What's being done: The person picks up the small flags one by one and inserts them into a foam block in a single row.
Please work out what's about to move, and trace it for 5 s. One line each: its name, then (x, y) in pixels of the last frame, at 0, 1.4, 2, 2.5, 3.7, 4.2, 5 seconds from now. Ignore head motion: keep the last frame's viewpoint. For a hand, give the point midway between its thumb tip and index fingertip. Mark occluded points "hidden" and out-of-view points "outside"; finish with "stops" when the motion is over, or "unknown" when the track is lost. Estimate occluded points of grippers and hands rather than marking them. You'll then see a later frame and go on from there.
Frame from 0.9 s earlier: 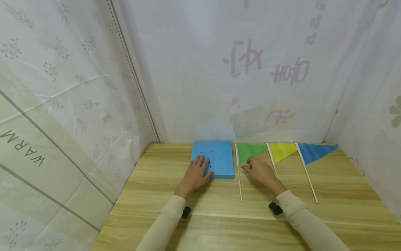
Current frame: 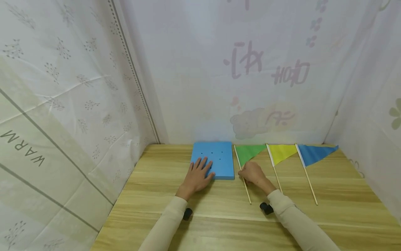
green pennant flag on a stick: (243, 155) (240, 140) (235, 127) (228, 119) (207, 107) (203, 107) (200, 115)
right hand: (239, 177) (236, 163) (229, 153) (222, 146) (202, 132) (197, 132) (193, 137)

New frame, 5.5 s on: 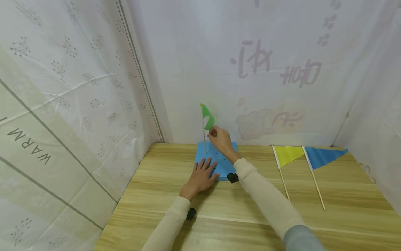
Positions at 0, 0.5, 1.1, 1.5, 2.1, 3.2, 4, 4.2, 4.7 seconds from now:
yellow pennant flag on a stick: (283, 157) (283, 157) (283, 157) (283, 157) (289, 159) (289, 158) (284, 145) (283, 141) (276, 129)
right hand: (204, 135) (225, 136) (262, 146) (280, 158) (280, 176) (281, 175) (274, 162) (272, 159) (264, 154)

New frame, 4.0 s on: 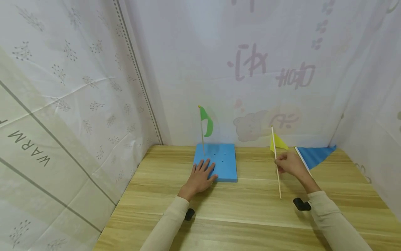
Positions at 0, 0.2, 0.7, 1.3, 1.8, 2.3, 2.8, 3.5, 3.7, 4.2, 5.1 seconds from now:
yellow pennant flag on a stick: (277, 143) (276, 139) (269, 128) (259, 121) (253, 117) (246, 114) (240, 111) (231, 110) (229, 110) (223, 111) (217, 111)
right hand: (272, 163) (270, 159) (261, 154) (251, 148) (244, 145) (238, 141) (231, 139) (224, 136) (221, 136) (215, 135) (208, 134)

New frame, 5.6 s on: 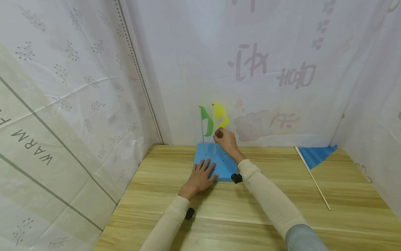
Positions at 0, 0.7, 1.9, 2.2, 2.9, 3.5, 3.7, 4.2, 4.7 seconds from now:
right hand: (209, 136) (216, 136) (251, 138) (261, 140) (281, 146) (300, 154) (305, 158) (310, 171) (311, 178)

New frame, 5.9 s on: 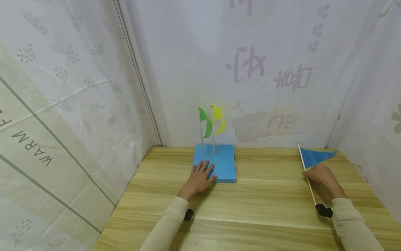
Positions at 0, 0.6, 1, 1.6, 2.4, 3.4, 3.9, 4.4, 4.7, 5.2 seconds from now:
blue pennant flag on a stick: (310, 158) (303, 146) (298, 141) (297, 126) (285, 116) (267, 115) (252, 119) (246, 117) (242, 115) (236, 114)
right hand: (305, 178) (297, 170) (293, 165) (286, 155) (271, 145) (254, 138) (245, 135) (237, 134) (234, 133) (227, 133)

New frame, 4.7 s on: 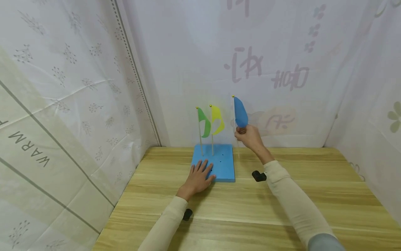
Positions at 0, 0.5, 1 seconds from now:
blue pennant flag on a stick: (239, 115) (234, 114) (228, 117)
right hand: (232, 133) (226, 133) (220, 134)

